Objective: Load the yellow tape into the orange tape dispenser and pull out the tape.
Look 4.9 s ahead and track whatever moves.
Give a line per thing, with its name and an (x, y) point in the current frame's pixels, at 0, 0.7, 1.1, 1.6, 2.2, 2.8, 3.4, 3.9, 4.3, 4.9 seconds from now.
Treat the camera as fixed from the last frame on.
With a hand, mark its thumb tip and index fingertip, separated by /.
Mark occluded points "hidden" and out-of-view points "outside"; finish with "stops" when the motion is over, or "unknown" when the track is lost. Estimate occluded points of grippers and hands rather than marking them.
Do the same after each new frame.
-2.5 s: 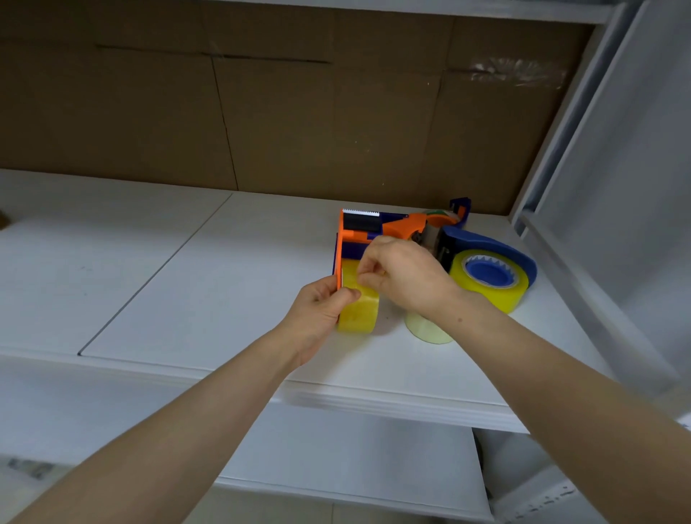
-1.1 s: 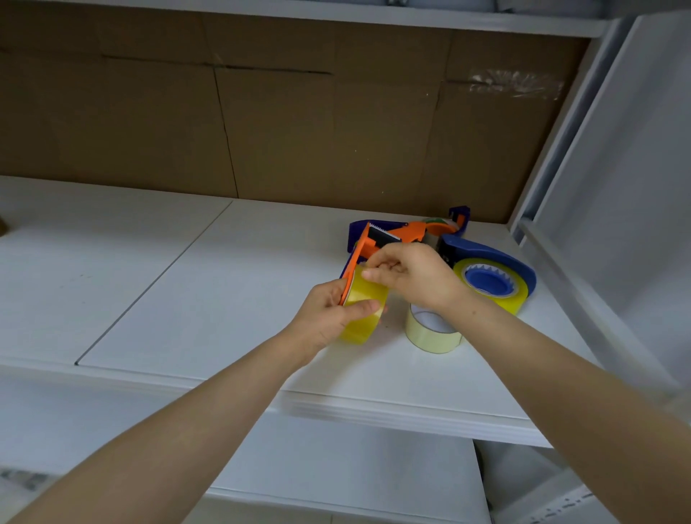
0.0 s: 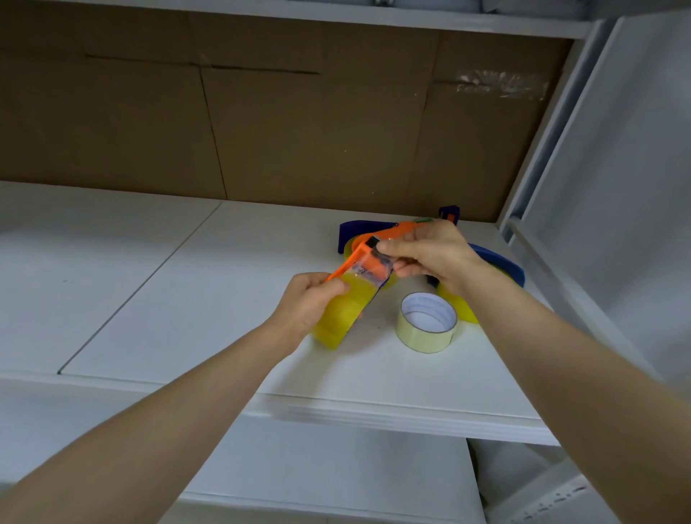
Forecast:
orange tape dispenser with yellow tape: (354, 294) (352, 296) (351, 301) (347, 299) (347, 302) (341, 303) (337, 305) (344, 306) (345, 305) (349, 307)
left hand: (350, 284)/(353, 289) (356, 276)/(348, 289) (352, 276)/(350, 292) (350, 275)/(347, 302) (344, 287)/(342, 299) (347, 278)/(342, 301) (342, 272)/(337, 297) (341, 267)/(336, 292) (349, 269)/(343, 294) (359, 281)/(350, 308)
right hand: (379, 247)/(387, 253) (385, 242)/(389, 246) (383, 249)/(390, 261) (368, 243)/(372, 241) (365, 254)/(371, 244) (361, 258)/(363, 245) (353, 256)/(358, 246) (371, 256)/(368, 243) (382, 256)/(385, 254) (379, 233)/(383, 234)

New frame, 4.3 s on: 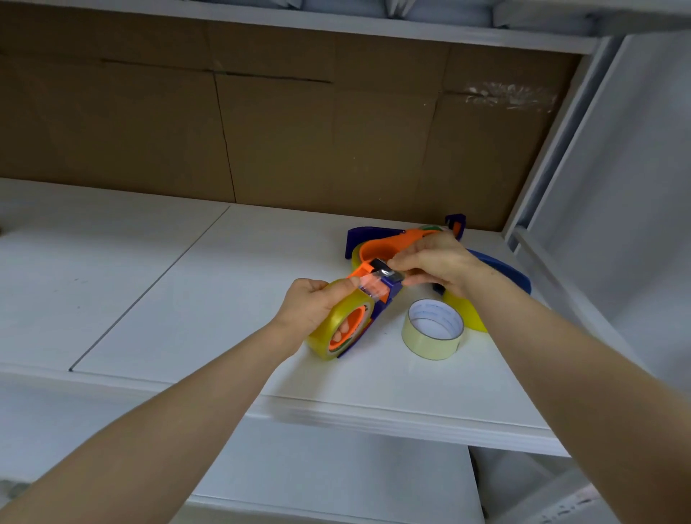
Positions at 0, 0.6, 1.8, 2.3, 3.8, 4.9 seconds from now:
left hand: (359, 274)/(352, 299) (369, 287)/(359, 313) (359, 280)/(354, 303) (365, 280)/(356, 307) (351, 293)/(353, 309) (334, 280)/(338, 312)
right hand: (391, 263)/(393, 261) (388, 240)/(392, 241) (398, 236)/(402, 236) (405, 215)/(406, 249) (402, 236)/(400, 233) (378, 275)/(380, 278)

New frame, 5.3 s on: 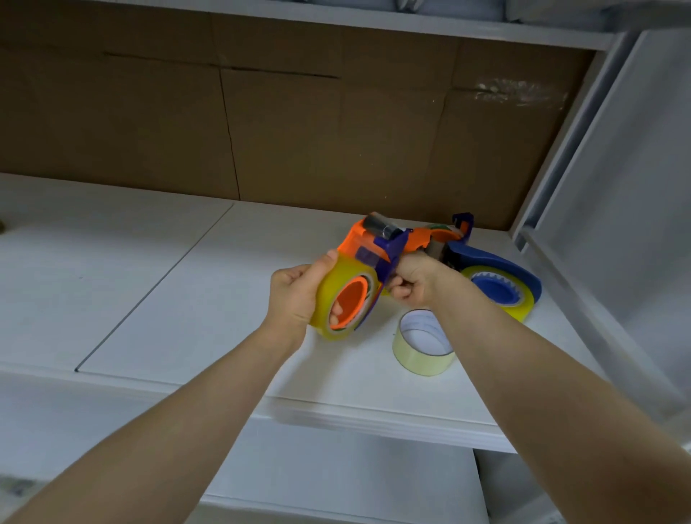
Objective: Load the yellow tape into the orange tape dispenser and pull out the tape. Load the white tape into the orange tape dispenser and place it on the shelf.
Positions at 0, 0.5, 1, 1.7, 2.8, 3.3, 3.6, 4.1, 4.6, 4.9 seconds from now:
orange tape dispenser with yellow tape: (355, 278) (368, 284) (415, 251) (569, 363) (551, 362) stops
thin pale yellowish tape roll: (424, 342) (424, 342) (424, 342) (443, 351) (355, 332) (377, 297) (362, 286) (362, 292) (382, 302) (388, 305)
orange tape dispenser with dark blue guard: (458, 228) (458, 228) (458, 228) (458, 228) (458, 228) (458, 228) (455, 226) (459, 223) (473, 223) (491, 201)
white tape roll with green core: (437, 240) (437, 240) (437, 240) (437, 240) (437, 240) (437, 240) (439, 239) (436, 239) (458, 228) (476, 211)
left hand: (336, 248)/(344, 278) (348, 247)/(355, 280) (381, 215)/(398, 239) (463, 360)/(428, 286) (344, 293)/(336, 304) (346, 283)/(350, 296) (339, 273)/(327, 288) (336, 287)/(329, 294) (356, 296)/(350, 301) (359, 299)/(355, 305)
right hand: (387, 269)/(387, 262) (389, 217)/(387, 223) (399, 264)/(406, 246) (581, 357)/(603, 355) (362, 301)/(345, 287) (463, 230)/(455, 235) (438, 230)/(442, 240) (441, 256)/(448, 250) (466, 234)/(468, 237) (487, 223)/(486, 205)

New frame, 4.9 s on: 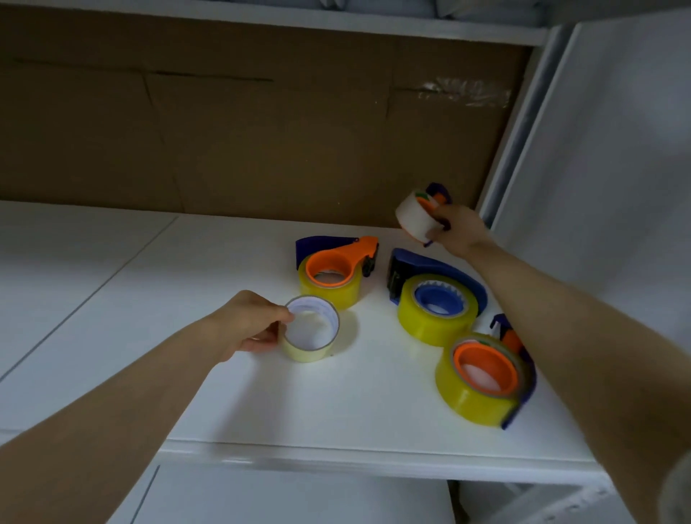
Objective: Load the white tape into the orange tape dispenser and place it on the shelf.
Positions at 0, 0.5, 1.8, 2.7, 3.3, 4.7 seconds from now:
thin pale yellowish tape roll: (309, 328) (276, 337) (269, 383) (269, 383) (269, 383) (209, 311)
orange tape dispenser with dark blue guard: (433, 205) (371, 260) (364, 279) (382, 277) (376, 315) (341, 335)
white tape roll with green core: (419, 217) (369, 244) (388, 267) (444, 310) (470, 312) (320, 269)
left hand: (290, 320)/(289, 325) (263, 328)/(261, 329) (367, 253)/(374, 254) (361, 228)/(367, 245) (381, 369)/(378, 383) (237, 315)/(238, 295)
right hand: (429, 229)/(429, 209) (364, 275)/(376, 248) (366, 291)/(392, 273) (460, 264)/(459, 275) (486, 284)/(491, 293) (317, 269)/(315, 253)

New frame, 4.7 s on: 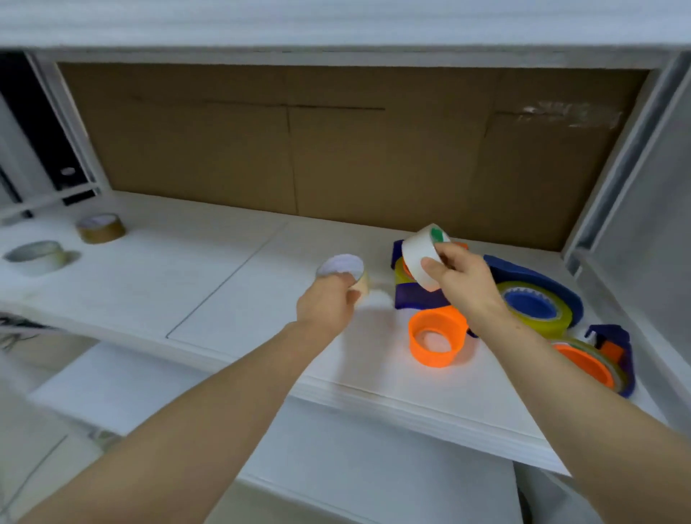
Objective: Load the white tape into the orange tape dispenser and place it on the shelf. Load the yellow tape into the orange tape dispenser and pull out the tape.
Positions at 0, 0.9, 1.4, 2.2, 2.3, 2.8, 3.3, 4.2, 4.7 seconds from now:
thin pale yellowish tape roll: (343, 277) outside outside outside outside hidden hidden hidden hidden
orange tape dispenser with dark blue guard: (434, 322) (434, 322) (434, 322) (434, 322) (434, 322) (434, 322) (436, 320) (436, 271) (400, 291)
white tape roll with green core: (428, 256) outside (45, 211) outside outside hidden hidden hidden hidden
yellow tape roll with dotted core: hidden outside outside outside outside (190, 384) (488, 460) (481, 293) (421, 308)
left hand: (352, 290)/(351, 276) outside outside/(7, 235) outside outside (171, 334)/(199, 320) (408, 358)/(399, 314) (443, 287)/(454, 280) (412, 298)/(430, 294)
right hand: (424, 257)/(421, 245) (17, 220)/(6, 212) (50, 220)/(56, 216) outside outside (205, 374)/(184, 368) (523, 466)/(530, 454) (506, 275)/(502, 268) (435, 301)/(434, 280)

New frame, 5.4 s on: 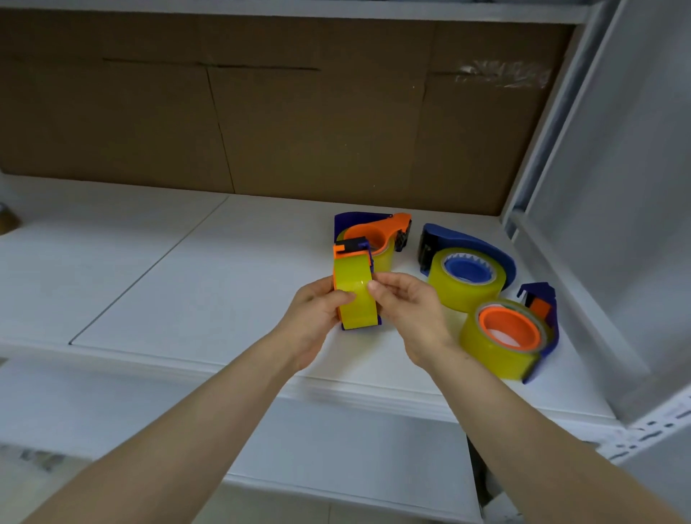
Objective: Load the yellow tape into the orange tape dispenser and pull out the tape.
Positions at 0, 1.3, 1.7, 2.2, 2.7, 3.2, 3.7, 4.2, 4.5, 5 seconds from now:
orange tape dispenser with dark blue guard: (353, 278) (346, 296) (352, 297) (355, 300) (364, 306) stops
yellow tape roll with dotted core: (355, 290) (347, 303) (349, 303) (355, 306) (365, 311) (364, 304) (358, 307) (359, 306) (364, 304) (367, 303)
left hand: (354, 295)/(367, 278) (341, 296)/(358, 290) (343, 296)/(358, 288) (354, 306)/(372, 290) (360, 311)/(378, 294) (362, 302)/(377, 286) (364, 288)/(369, 291) (367, 304)/(374, 298) (367, 311)/(381, 285) (374, 307)/(384, 284)
right hand: (370, 281)/(368, 276) (351, 319)/(349, 300) (352, 333)/(350, 307) (363, 319)/(357, 307) (387, 275)/(371, 300) (379, 302)/(367, 295) (361, 338)/(354, 306) (360, 333)/(355, 304) (383, 287)/(380, 258) (379, 289)/(381, 286)

